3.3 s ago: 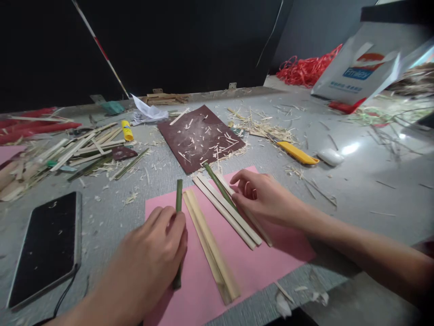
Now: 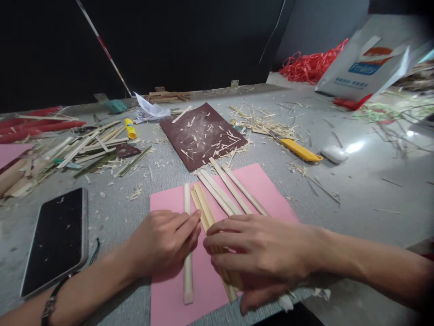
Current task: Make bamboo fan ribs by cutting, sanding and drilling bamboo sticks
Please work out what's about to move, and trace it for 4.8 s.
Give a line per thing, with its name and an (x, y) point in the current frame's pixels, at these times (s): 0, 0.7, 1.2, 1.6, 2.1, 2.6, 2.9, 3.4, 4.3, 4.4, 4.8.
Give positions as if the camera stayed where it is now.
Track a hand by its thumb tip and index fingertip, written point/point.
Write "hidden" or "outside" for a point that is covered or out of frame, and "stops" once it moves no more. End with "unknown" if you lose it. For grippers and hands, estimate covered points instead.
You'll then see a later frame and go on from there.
wide yellowish bamboo strip: (214, 234) (213, 231) (211, 234) (219, 226) (213, 223) (205, 233) (203, 230) (203, 232) (201, 235) stops
narrow yellowish bamboo strip: (210, 241) (209, 237) (207, 238) (224, 220) (218, 215) (214, 227) (227, 186) (236, 169) (202, 200) stops
pale bamboo strip: (222, 205) (222, 205) (222, 205) (222, 205) (222, 205) (222, 205) (222, 205) (222, 205) (226, 203) (227, 202) (216, 227)
left hand: (197, 229)/(204, 219) (198, 229)/(204, 217) (197, 230)/(203, 218) (196, 229)/(200, 224) (192, 210)/(198, 210) (207, 216)/(206, 230) (204, 213)/(203, 227) (201, 215)/(206, 228) (202, 216)/(202, 234) (201, 216)/(203, 234) (199, 215)/(201, 233)
right hand: (239, 309)/(224, 274) (232, 302)/(221, 275) (207, 245)/(224, 238) (221, 226)/(235, 234) (214, 233)/(231, 229) (213, 246)/(224, 249) (223, 197)/(234, 207) (236, 169)/(241, 180) (230, 203)/(234, 207) (225, 199)/(230, 203) (234, 178)/(234, 182)

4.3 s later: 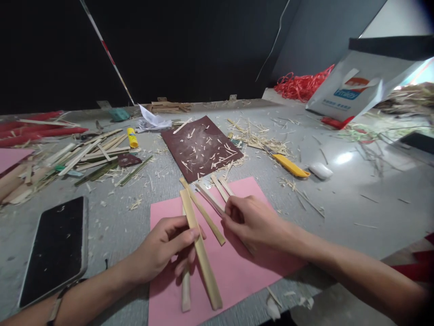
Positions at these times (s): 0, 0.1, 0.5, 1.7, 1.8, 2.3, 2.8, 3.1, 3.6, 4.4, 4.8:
wide yellowish bamboo strip: (200, 247) (201, 247) (201, 246) (200, 254) (204, 249) (204, 247) (205, 240) (197, 228) (201, 244) (199, 246) (200, 241)
pale bamboo strip: (222, 216) (224, 216) (214, 240) stops
wide pale bamboo strip: (226, 215) (226, 210) (229, 221) (216, 242) (214, 242) (217, 231) (213, 227) (219, 225) (208, 242) (204, 247) (206, 239)
thin pale bamboo strip: (242, 208) (242, 208) (245, 213) (229, 219) stops
left hand: (201, 228)/(200, 245) (200, 228)/(201, 245) (198, 227)/(199, 244) (201, 228)/(197, 252) (204, 231)/(201, 249) (205, 229)/(201, 244) (201, 225)/(202, 234) (197, 223)/(193, 233) (200, 228)/(201, 238) (198, 228)/(214, 227) (195, 230)/(211, 239)
right hand: (226, 216)/(229, 219) (221, 212)/(226, 215) (230, 193)/(231, 196) (215, 226)/(219, 226) (214, 230)/(218, 231) (214, 234)/(219, 234) (208, 232)/(218, 230) (213, 224)/(218, 223) (202, 251)/(209, 241) (206, 255)/(204, 249) (210, 245)/(204, 240)

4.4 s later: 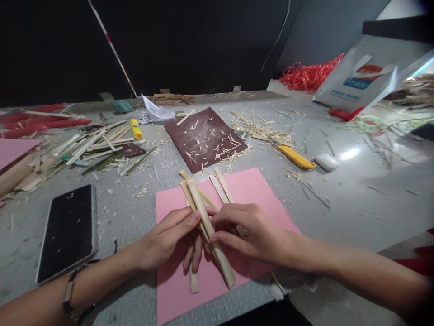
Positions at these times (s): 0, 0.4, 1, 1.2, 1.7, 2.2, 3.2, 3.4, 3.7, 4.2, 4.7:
wide yellowish bamboo strip: (205, 231) (206, 226) (209, 220) (208, 218) (206, 217) (207, 223) (202, 225) (201, 225) (197, 209) (201, 208) (203, 208)
narrow yellowish bamboo strip: (205, 201) (205, 201) (205, 201) (205, 201) (205, 201) (205, 201) (205, 201) (211, 201) (232, 166) (228, 151) (228, 151)
pale bamboo strip: (221, 223) (221, 223) (221, 223) (221, 223) (221, 223) (221, 223) (221, 223) (229, 215) (245, 166) (248, 151) (248, 151)
wide pale bamboo strip: (210, 232) (212, 224) (214, 220) (216, 217) (214, 218) (212, 222) (205, 222) (205, 222) (201, 206) (205, 206) (208, 207)
thin green-backed bamboo strip: (227, 202) (227, 202) (227, 202) (227, 202) (227, 202) (227, 202) (228, 203) (228, 200) (243, 162) (239, 143) (239, 143)
thin pale bamboo strip: (234, 206) (234, 206) (234, 206) (234, 206) (234, 206) (234, 206) (235, 205) (234, 200) (248, 164) (247, 148) (247, 148)
left hand: (203, 214)/(219, 214) (201, 216)/(216, 225) (201, 207)/(204, 231) (199, 202)/(202, 227) (198, 204)/(201, 217) (203, 210)/(209, 218) (201, 208)/(201, 213) (203, 209)/(202, 217) (199, 196)/(196, 208) (203, 197)/(201, 207) (206, 198)/(204, 204)
right hand: (212, 239)/(210, 233) (215, 230)/(210, 225) (215, 226)/(219, 227) (217, 218)/(221, 220) (216, 224)/(219, 224) (215, 225)/(218, 227) (216, 218)/(220, 201) (223, 214)/(215, 200) (242, 172)/(234, 162) (237, 177)/(228, 174) (206, 212)/(207, 201)

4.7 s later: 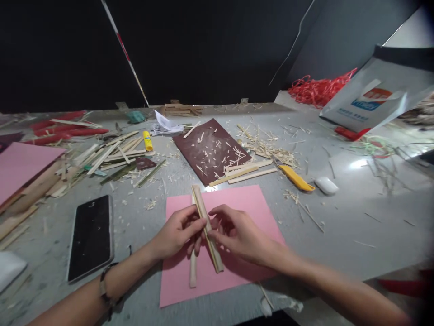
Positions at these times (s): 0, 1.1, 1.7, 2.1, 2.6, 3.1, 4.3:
green-backed bamboo strip: (193, 241) (196, 242) (194, 244) (194, 244) (195, 245) (180, 266) (177, 255)
wide yellowish bamboo strip: (205, 229) (217, 239) (217, 239) (217, 239) (216, 239) (204, 246) (190, 240)
wide pale bamboo strip: (210, 228) (226, 228) (243, 211) (231, 232) (217, 234) (209, 241) (235, 225)
pink paper sheet: (222, 236) (222, 236) (222, 236) (222, 236) (222, 236) (222, 236) (203, 236)
left hand: (209, 221)/(206, 224) (195, 255)/(199, 229) (187, 238)/(195, 229) (189, 241)/(199, 229) (189, 247)/(200, 233) (157, 242)/(168, 245) (181, 244)/(185, 249)
right hand: (208, 233)/(209, 222) (226, 228)/(224, 224) (250, 213)/(247, 215) (232, 234)/(226, 224) (218, 242)/(217, 231) (211, 249)/(210, 248) (232, 228)/(241, 229)

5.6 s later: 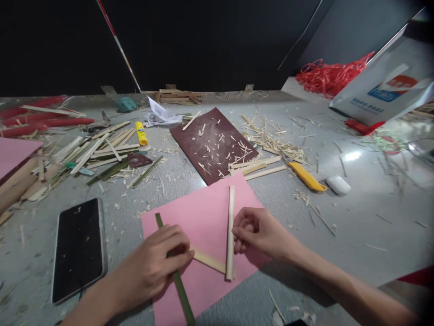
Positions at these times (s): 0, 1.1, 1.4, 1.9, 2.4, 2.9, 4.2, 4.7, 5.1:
green-backed bamboo strip: (174, 269) (168, 267) (167, 267) (167, 271) (170, 275) (169, 274) (168, 272) (165, 266) (166, 270)
wide pale bamboo strip: (231, 232) (231, 232) (230, 232) (229, 233) (241, 223) (228, 229) (230, 233) stops
pink paper sheet: (205, 239) (205, 239) (205, 239) (205, 239) (213, 244) stops
left hand: (179, 252)/(189, 267) (177, 248)/(190, 245) (170, 249)/(188, 244) (176, 254)/(190, 254) (176, 260)/(186, 266) (177, 259)/(186, 264) (179, 260)/(187, 266) (171, 251)/(187, 244) (174, 257)/(192, 253)
right hand: (227, 230)/(234, 231) (234, 239)/(240, 242) (246, 227)/(244, 234) (240, 238)/(227, 242) (235, 226)/(246, 229) (222, 219)/(231, 222) (227, 220)/(233, 223) (235, 226)/(243, 232) (231, 231)/(240, 237)

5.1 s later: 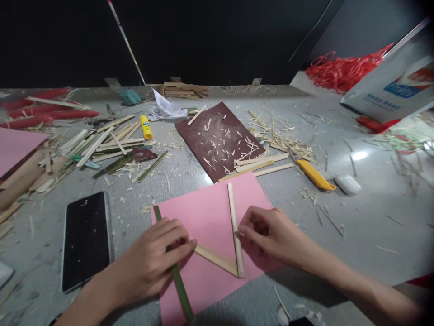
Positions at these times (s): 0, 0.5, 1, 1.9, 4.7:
wide pale bamboo strip: (235, 229) (232, 231) (232, 231) (225, 238) (224, 241)
left hand: (181, 252)/(198, 249) (176, 258)/(195, 259) (175, 255)/(193, 259) (187, 257)/(186, 265) unknown
right hand: (238, 228)/(246, 234) (230, 235)/(236, 238) (229, 237)/(233, 239) (225, 245)/(227, 248) (226, 246)/(227, 253)

